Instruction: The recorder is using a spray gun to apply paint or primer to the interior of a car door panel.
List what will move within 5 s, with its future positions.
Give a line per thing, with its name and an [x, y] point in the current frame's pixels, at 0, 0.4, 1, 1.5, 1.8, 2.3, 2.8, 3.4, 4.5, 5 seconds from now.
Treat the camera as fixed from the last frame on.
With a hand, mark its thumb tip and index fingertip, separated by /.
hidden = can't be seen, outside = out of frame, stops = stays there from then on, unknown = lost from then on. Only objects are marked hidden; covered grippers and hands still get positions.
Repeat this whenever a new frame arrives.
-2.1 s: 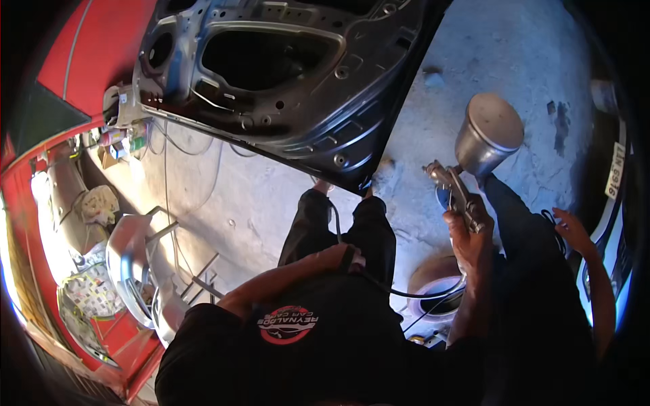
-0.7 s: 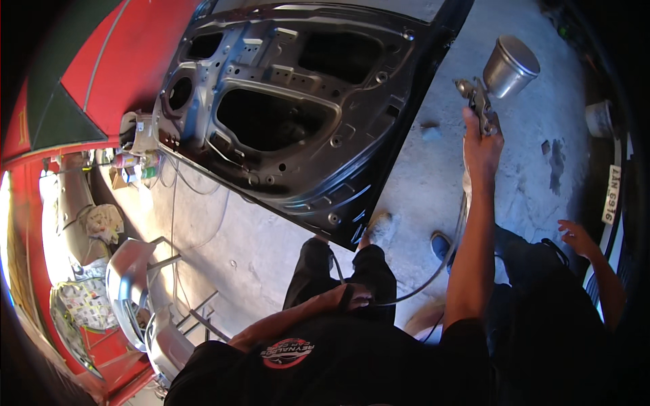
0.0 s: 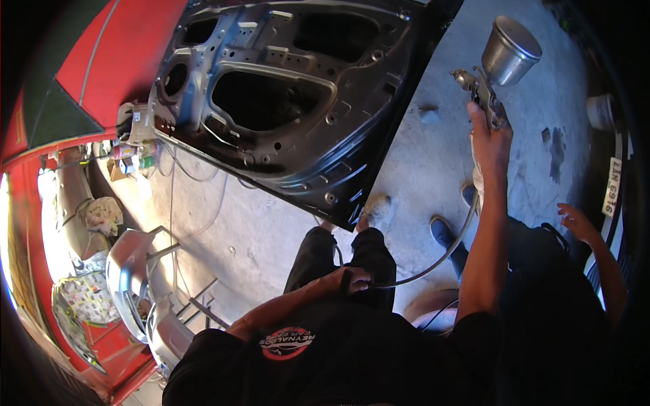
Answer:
silver spray gun with metal cup: [494, 74] [478, 143] [416, 227] [368, 256] [386, 265] [327, 227] [373, 231] [395, 233] [464, 173] [384, 224]
long dark air hose: [396, 284] [378, 304] [342, 328] [323, 335] [325, 338] [336, 342] [347, 338] [347, 336] [357, 326] [345, 330]
left hand: [365, 288]/[369, 281] [346, 297]/[349, 293] [325, 304]/[330, 299] [315, 304]/[320, 301] [315, 306]/[318, 300] [324, 310]/[325, 304] [331, 311]/[333, 305] [330, 309]/[332, 304] [337, 312]/[340, 307] [327, 304]/[332, 301]
right hand: [471, 105]/[476, 108] [448, 183]/[457, 185] [383, 268]/[399, 259] [342, 296]/[356, 288] [353, 296]/[367, 289] [315, 266]/[326, 266] [350, 267]/[363, 265] [367, 269]/[379, 267] [427, 204]/[437, 200] [359, 263]/[372, 260]

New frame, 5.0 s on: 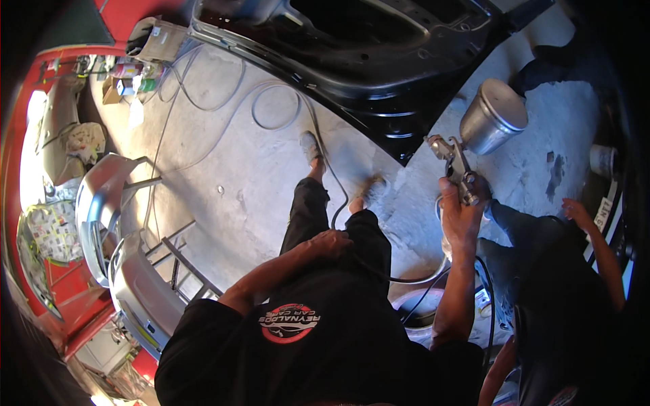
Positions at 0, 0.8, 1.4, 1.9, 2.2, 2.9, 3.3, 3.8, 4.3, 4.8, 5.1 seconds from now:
silver spray gun with metal cup: [473, 145] [386, 147] [346, 147] [344, 156] [283, 110] [199, 62] [224, 77] [219, 76] [181, 65] [186, 89] [190, 71]
long dark air hose: [380, 275] [288, 251] [258, 245] [240, 233] [213, 212] [178, 184] [184, 189] [181, 186] [155, 159] [152, 155] [151, 154]
left hand: [344, 251]/[349, 248] [277, 229]/[279, 224] [252, 223]/[255, 219] [231, 212]/[231, 208] [215, 201]/[216, 196] [191, 190]/[192, 185] [193, 187]/[194, 184] [190, 179]/[192, 175] [170, 158]/[170, 155] [166, 151]/[167, 148] [163, 151]/[165, 148]
right hand: [441, 180]/[449, 183] [342, 166]/[357, 172] [308, 167]/[324, 168] [308, 170]/[324, 172] [255, 131]/[267, 138] [182, 86]/[196, 88] [204, 101]/[215, 104] [198, 101]/[211, 105] [168, 88]/[175, 90] [177, 98]/[187, 103] [178, 86]/[185, 90]

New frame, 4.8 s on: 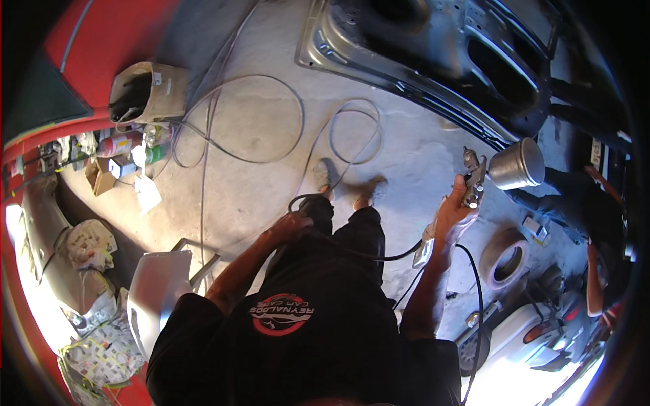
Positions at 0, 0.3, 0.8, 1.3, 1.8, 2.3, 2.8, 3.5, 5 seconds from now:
silver spray gun with metal cup: [496, 173] [458, 141] [400, 99] [450, 124] [448, 116] [416, 93] [516, 183] [542, 193] [549, 207]
long dark air hose: [345, 249] [337, 247] [327, 242] [331, 240] [327, 236] [320, 231] [343, 238] [403, 247] [436, 246]
left hand: [308, 232]/[308, 227] [302, 234]/[302, 228] [297, 235]/[297, 230] [296, 228]/[296, 223] [295, 224]/[295, 220] [293, 226]/[293, 222] [299, 213]/[300, 210] [370, 218]/[370, 212] [404, 227]/[402, 219]
right hand: [459, 177]/[464, 180] [425, 155]/[433, 161] [369, 126]/[379, 127] [408, 143]/[418, 147] [407, 133]/[417, 138] [376, 123]/[391, 126] [484, 177]/[483, 185] [526, 193]/[519, 197] [536, 200]/[533, 205]

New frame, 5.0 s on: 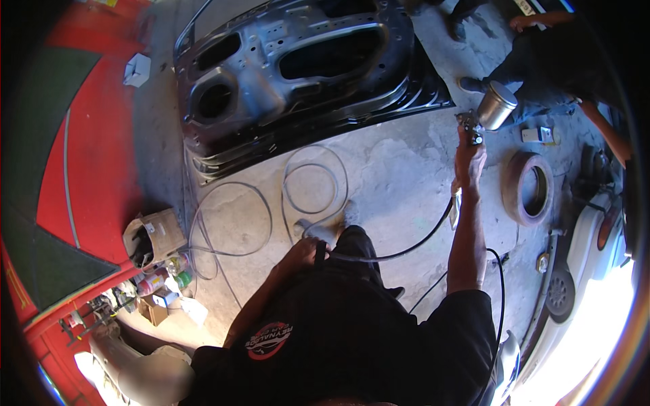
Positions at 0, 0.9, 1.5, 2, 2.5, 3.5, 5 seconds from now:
silver spray gun with metal cup: [484, 119] [364, 139] [264, 171] [205, 182] [213, 172] [158, 102] [146, 132]
long dark air hose: [361, 260] [324, 279] [253, 295] [222, 291] [182, 266] [135, 170] [131, 101]
left hand: [328, 257]/[327, 251] [296, 270]/[298, 266] [244, 285]/[245, 283] [222, 288]/[222, 288] [180, 270]/[180, 268] [137, 167]/[138, 163] [140, 84]/[144, 84]
right hand: [460, 128]/[467, 133] [348, 170]/[359, 168] [257, 199]/[269, 196] [206, 212]/[215, 206] [202, 197]/[213, 197] [150, 117]/[159, 124] [142, 123]/[145, 128]

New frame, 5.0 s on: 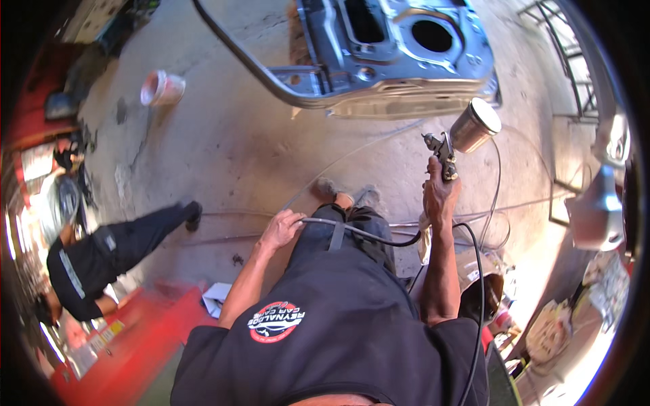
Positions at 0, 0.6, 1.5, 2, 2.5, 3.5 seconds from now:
silver spray gun with metal cup: [458, 141] [520, 142] [500, 144] [457, 143] [408, 138] [462, 137]
long dark air hose: [345, 226] [408, 220] [392, 220] [357, 227] [333, 232] [369, 225]
left hand: [302, 223]/[304, 217] [359, 231]/[361, 222] [346, 227]/[350, 219] [316, 229]/[319, 223] [297, 233]/[300, 227] [322, 228]/[326, 221]
right hand: [434, 159]/[433, 166] [500, 143]/[495, 155] [478, 153]/[480, 160] [432, 160]/[437, 164] [385, 163]/[393, 166] [439, 155]/[442, 161]

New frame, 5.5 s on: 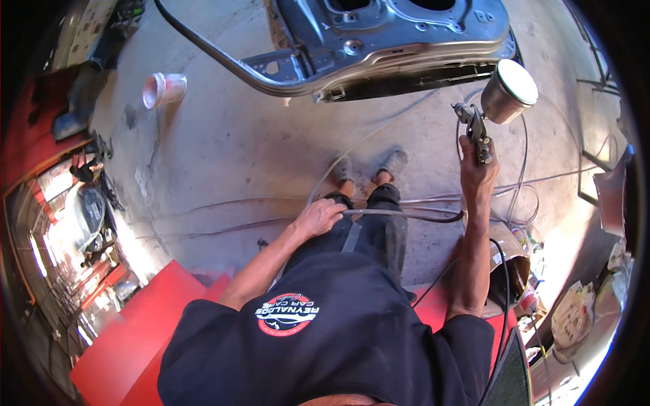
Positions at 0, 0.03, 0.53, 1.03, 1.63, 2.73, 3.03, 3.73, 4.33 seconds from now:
silver spray gun with metal cup: [492, 113] [487, 112] [414, 108] [429, 105] [524, 111] [535, 102] [494, 99] [392, 99] [499, 97]
long dark air hose: [386, 212] [383, 213] [355, 219] [363, 216] [418, 203] [428, 205] [397, 212] [357, 219] [401, 209]
left hand: [341, 217]/[343, 209] [339, 217]/[341, 209] [320, 221]/[322, 215] [323, 219]/[325, 213] [365, 207]/[369, 200] [372, 209]/[374, 202] [351, 213]/[352, 206] [326, 219]/[328, 212] [352, 207]/[354, 199]
right hand: [463, 136]/[472, 142] [458, 138]/[468, 142] [387, 146]/[404, 144] [401, 142]/[415, 142] [495, 131]/[501, 136] [508, 123]/[514, 132] [466, 129]/[476, 137] [373, 144]/[390, 140] [471, 126]/[480, 133]

